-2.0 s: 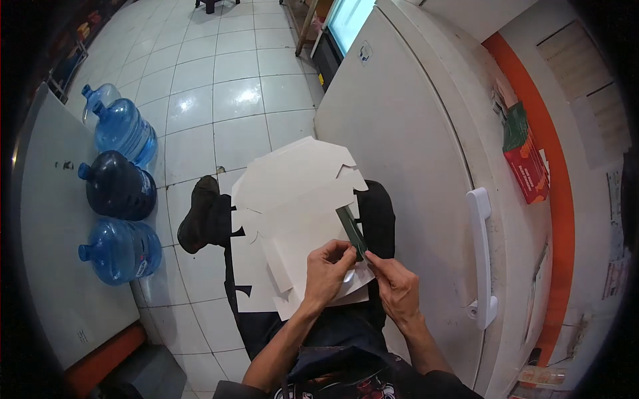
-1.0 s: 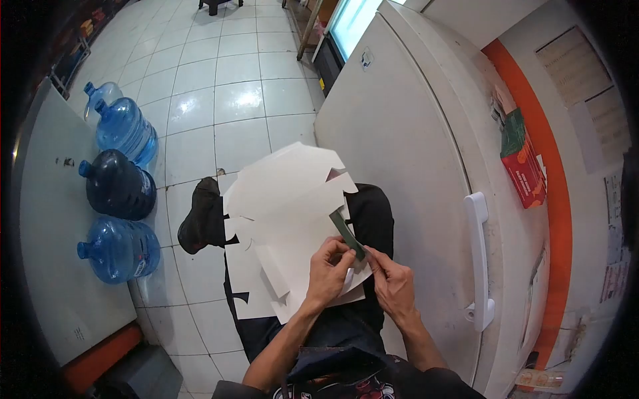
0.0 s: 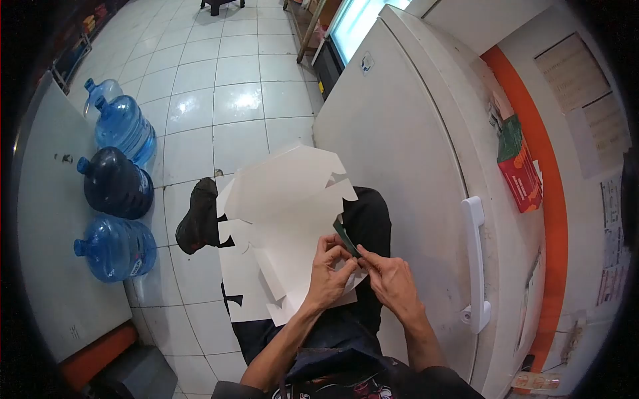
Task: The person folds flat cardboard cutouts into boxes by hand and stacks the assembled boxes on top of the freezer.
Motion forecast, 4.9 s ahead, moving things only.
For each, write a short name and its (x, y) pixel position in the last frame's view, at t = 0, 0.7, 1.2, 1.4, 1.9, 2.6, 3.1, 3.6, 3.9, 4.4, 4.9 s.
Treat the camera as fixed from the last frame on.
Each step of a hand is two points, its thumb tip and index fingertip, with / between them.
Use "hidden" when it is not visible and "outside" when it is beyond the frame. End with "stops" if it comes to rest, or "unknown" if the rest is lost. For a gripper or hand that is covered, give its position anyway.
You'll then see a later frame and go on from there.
red and green cardboard box cutout, white inside: (298, 225) (300, 226) (311, 223) (317, 210) (316, 195) (310, 192) (311, 189) (313, 188) (304, 188) (302, 175) (316, 144)
left hand: (357, 261)/(353, 262) (357, 255)/(358, 246) (284, 273)/(308, 260) (306, 270)/(313, 260) (321, 241)/(321, 235) (324, 234)/(325, 231) (326, 242)/(328, 231) (299, 242)/(272, 221) (310, 258)/(267, 229) (310, 263)/(257, 231) (322, 276)/(297, 237)
right hand: (366, 262)/(360, 246) (363, 257)/(366, 240) (384, 234)/(387, 221) (381, 252)/(401, 222) (352, 266)/(352, 257) (335, 252)/(339, 246) (331, 253)/(333, 243) (357, 235)/(353, 232) (331, 239)/(335, 234) (338, 215)/(335, 213) (339, 184)/(331, 182)

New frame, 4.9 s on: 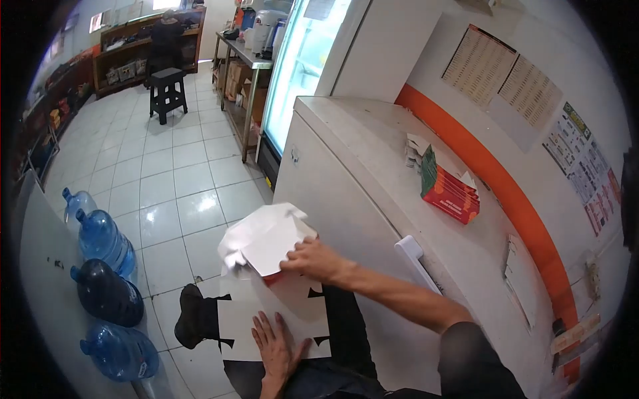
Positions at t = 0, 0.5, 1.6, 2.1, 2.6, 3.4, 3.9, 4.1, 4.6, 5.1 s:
red and green cardboard box cutout, white inside: (268, 241) (367, 122) (447, 181) (444, 187) stops
red and green cardboard box cutout, white inside: (275, 309) (275, 309) (275, 309) (263, 300) (264, 300) (285, 301) (284, 300) (284, 299) (280, 298) (283, 303)
left hand: (307, 341)/(276, 316) (285, 339)/(269, 324) (287, 335)/(272, 320) (271, 336)/(231, 325) (251, 329)/(208, 325) (268, 352)/(247, 343) (263, 349)/(244, 340) (267, 345)/(256, 338) (264, 341)/(264, 339) (273, 337)/(273, 339)
right hand: (292, 267)/(287, 266) (396, 158)/(387, 147) (446, 165)/(450, 179) (444, 158)/(440, 156) (312, 329)/(319, 311) (345, 329)/(355, 302) (341, 328)/(343, 310) (335, 326)/(340, 302) (334, 322)/(329, 310) (335, 320)/(336, 315)

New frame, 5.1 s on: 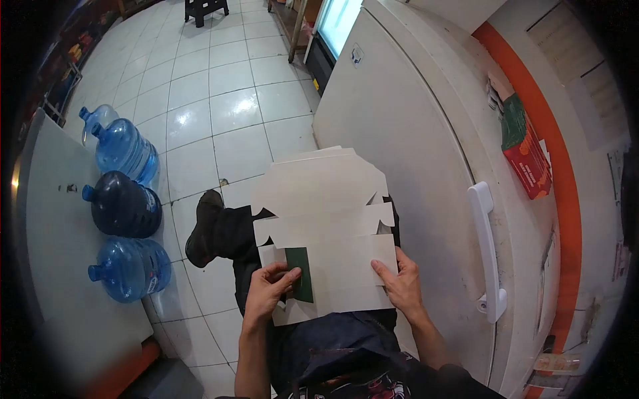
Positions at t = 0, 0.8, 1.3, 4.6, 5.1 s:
left hand: (298, 270)/(297, 270) (305, 273)/(307, 262) (306, 268)/(312, 268) unknown
right hand: (375, 261)/(377, 253) (371, 264)/(368, 260) (373, 257)/(375, 268) unknown

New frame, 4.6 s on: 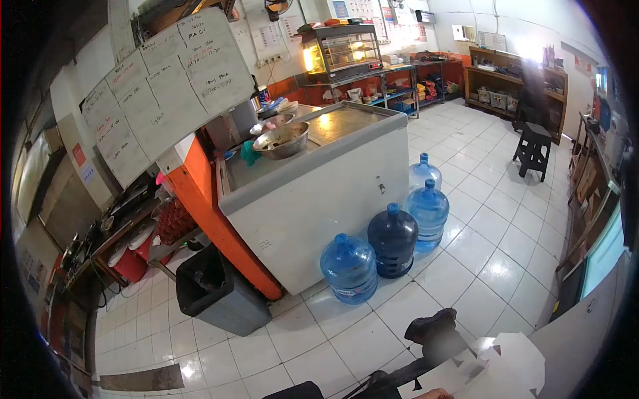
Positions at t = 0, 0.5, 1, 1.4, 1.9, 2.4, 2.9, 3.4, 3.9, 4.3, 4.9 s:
red and green cardboard box cutout, white inside: hidden hidden (496, 390) (489, 398) (497, 397) (497, 397) (493, 396) (491, 395) outside outside outside

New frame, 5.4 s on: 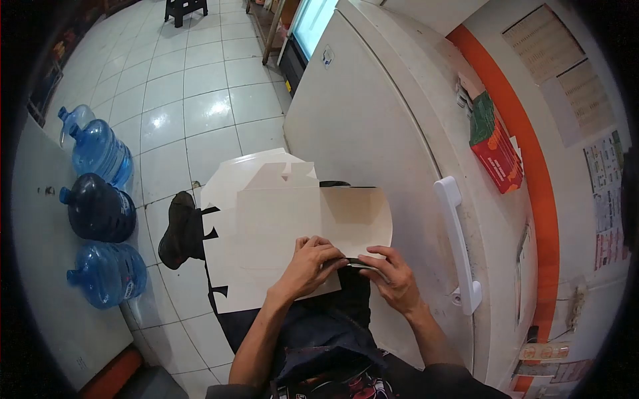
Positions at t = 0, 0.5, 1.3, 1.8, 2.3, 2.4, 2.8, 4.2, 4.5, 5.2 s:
red and green cardboard box cutout, white inside: (318, 221) (317, 220) (314, 221) (314, 222) (315, 224) (314, 225) (314, 230) (304, 223) (315, 214) (469, 145)
left hand: (344, 266)/(343, 260) (353, 270)/(345, 259) (347, 272)/(349, 267) (345, 268)/(347, 266) (348, 274)/(353, 268) (346, 280)/(352, 271) (340, 289)/(349, 279) (344, 275)/(349, 265) (329, 267)/(323, 245) (282, 268)/(258, 242)
right hand: (363, 271)/(363, 262) (363, 272)/(362, 263) (376, 272)/(372, 267) (373, 270)/(371, 268) (371, 278)/(370, 275) (372, 281)/(371, 278) (374, 287)/(368, 285) (368, 275)/(373, 268) (376, 266)/(375, 260) (497, 199)/(509, 194)

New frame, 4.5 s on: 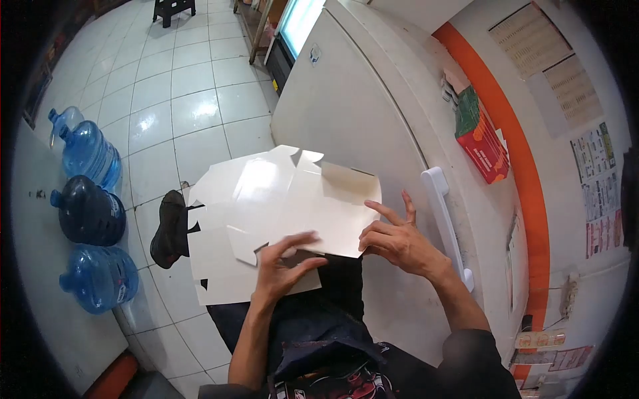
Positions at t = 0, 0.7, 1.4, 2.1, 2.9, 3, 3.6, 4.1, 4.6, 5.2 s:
red and green cardboard box cutout, white inside: (305, 207) (453, 133) (495, 96) (483, 134) stops
red and green cardboard box cutout, white inside: (216, 249) (216, 249) (216, 249) (216, 249) (247, 224) (246, 223) (299, 213) (305, 212) (304, 213) (302, 208)
left hand: (321, 259)/(314, 236) (274, 262)/(250, 236) (269, 264)/(249, 239) (269, 262)/(250, 239) (280, 301)/(275, 265) (279, 299)/(276, 269) (314, 292)/(314, 269) (312, 293)/(315, 267) (312, 286)/(309, 275) (298, 262)/(268, 213)
right hand: (367, 256)/(366, 250) (483, 183)/(495, 177) (500, 111)/(501, 103) (491, 105)/(482, 128) (330, 249)/(335, 226) (309, 259)/(315, 237) (358, 266)/(371, 236) (346, 290)/(338, 257) (349, 279)/(343, 269) (340, 248)/(360, 212)

